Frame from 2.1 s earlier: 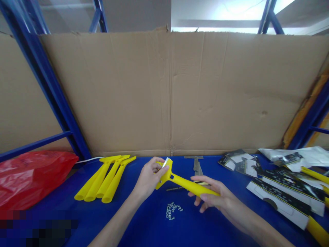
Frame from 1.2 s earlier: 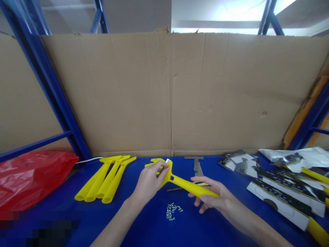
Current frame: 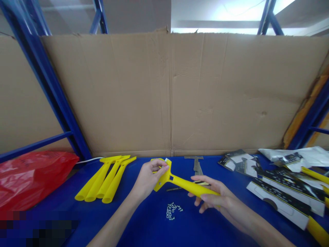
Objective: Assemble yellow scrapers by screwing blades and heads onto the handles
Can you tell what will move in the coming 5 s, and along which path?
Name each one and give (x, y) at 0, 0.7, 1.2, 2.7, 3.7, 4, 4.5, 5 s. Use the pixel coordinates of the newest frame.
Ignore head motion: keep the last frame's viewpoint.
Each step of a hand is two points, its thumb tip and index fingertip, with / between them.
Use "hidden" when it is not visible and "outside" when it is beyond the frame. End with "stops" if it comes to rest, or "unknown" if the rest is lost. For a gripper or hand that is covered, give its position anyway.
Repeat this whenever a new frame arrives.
yellow scraper with blade: (184, 183) (185, 183) (189, 178) (167, 151) (173, 154) (174, 153) (171, 154) (165, 154)
small silver screw: hidden hidden hidden (180, 208) (176, 173) (177, 172) (179, 172) hidden
left hand: (170, 166)/(167, 168) (168, 164)/(169, 163) (168, 176)/(174, 162) (171, 166)/(172, 166) (178, 172)/(178, 174) (179, 173)/(179, 174) (176, 171)/(180, 171) (171, 169)/(173, 168)
right hand: (200, 196)/(190, 177) (202, 193)/(191, 176) (205, 182)/(194, 174) (184, 206)/(183, 211) (179, 172)/(177, 177) (179, 172)/(179, 176) (181, 170)/(183, 168) (198, 191)/(194, 182)

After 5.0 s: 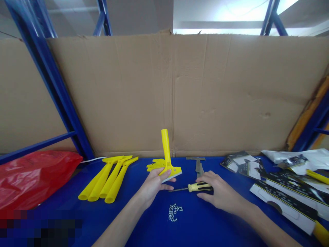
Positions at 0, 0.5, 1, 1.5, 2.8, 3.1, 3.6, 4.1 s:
yellow and black screwdriver: (197, 187) (205, 172) (202, 174) (202, 175) (199, 178) stops
right hand: (200, 193)/(196, 183) (208, 173)/(207, 168) (205, 175)/(203, 174) (205, 176)/(202, 174) (204, 174)/(200, 167) (207, 182)/(202, 164) (205, 172)/(201, 166) (205, 177)/(202, 165)

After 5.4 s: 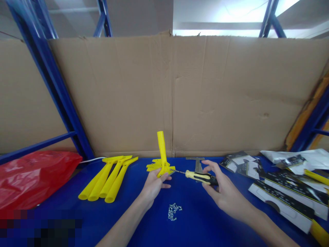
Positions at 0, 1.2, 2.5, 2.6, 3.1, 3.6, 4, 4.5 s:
right hand: (205, 180)/(201, 163) (203, 174)/(203, 160) (204, 173)/(200, 163) (202, 176)/(200, 161) (204, 171)/(198, 165) (202, 176)/(202, 165) stops

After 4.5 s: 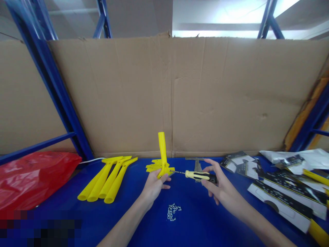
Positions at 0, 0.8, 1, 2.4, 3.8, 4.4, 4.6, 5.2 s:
right hand: (201, 176)/(204, 160) (202, 171)/(202, 163) (202, 170)/(203, 161) (204, 169)/(203, 166) (203, 175)/(202, 163) (201, 181)/(199, 164) (202, 182)/(197, 167) (200, 180)/(198, 169)

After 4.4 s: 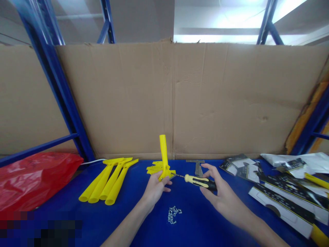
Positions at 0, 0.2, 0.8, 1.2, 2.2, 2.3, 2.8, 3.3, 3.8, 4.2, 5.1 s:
left hand: (169, 176)/(171, 172) (169, 176)/(171, 172) (171, 176)/(171, 172) (172, 175)/(172, 172) (172, 175)/(172, 172) (172, 176)/(172, 172) (170, 176)/(171, 172) (171, 177)/(172, 172) (171, 176)/(172, 171) (170, 174)/(170, 170) (170, 168)/(168, 167)
right hand: (202, 184)/(200, 166) (203, 184)/(198, 170) (201, 182)/(199, 171) (201, 178)/(199, 182) (201, 177)/(198, 183) (201, 178)/(198, 179) (202, 184)/(199, 183) (201, 179)/(201, 186) (200, 187)/(198, 187) (198, 186)/(198, 188) (199, 177)/(198, 179)

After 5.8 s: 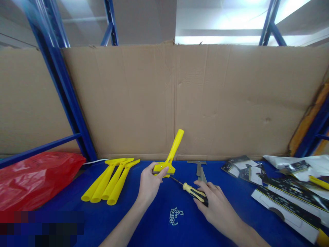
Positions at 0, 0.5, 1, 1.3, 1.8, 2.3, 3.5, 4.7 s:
yellow scraper with blade: (172, 154) (174, 171) (189, 172) (205, 165) (223, 171) (221, 169) (230, 184) (230, 184)
yellow and black screwdriver: (193, 192) (189, 204) stops
yellow scraper handle: (120, 182) (120, 182) (120, 182) (120, 182) (120, 180) (123, 176) (166, 183) (167, 185)
thin metal blade: hidden hidden hidden (200, 180) (200, 180) (200, 180) (200, 180) (219, 171)
left hand: (169, 166)/(165, 168) (159, 158)/(157, 162) (165, 158)/(163, 161) (142, 159)/(142, 161) (129, 173)/(131, 167) (130, 171)/(133, 161) (172, 165)/(171, 173) (174, 167)/(173, 170)
right hand: (199, 197)/(193, 185) (197, 191)/(195, 182) (203, 185)/(195, 170) (211, 176)/(207, 165) (232, 184)/(226, 177) (222, 177)/(223, 176) (206, 185)/(208, 192) (225, 173)/(224, 179)

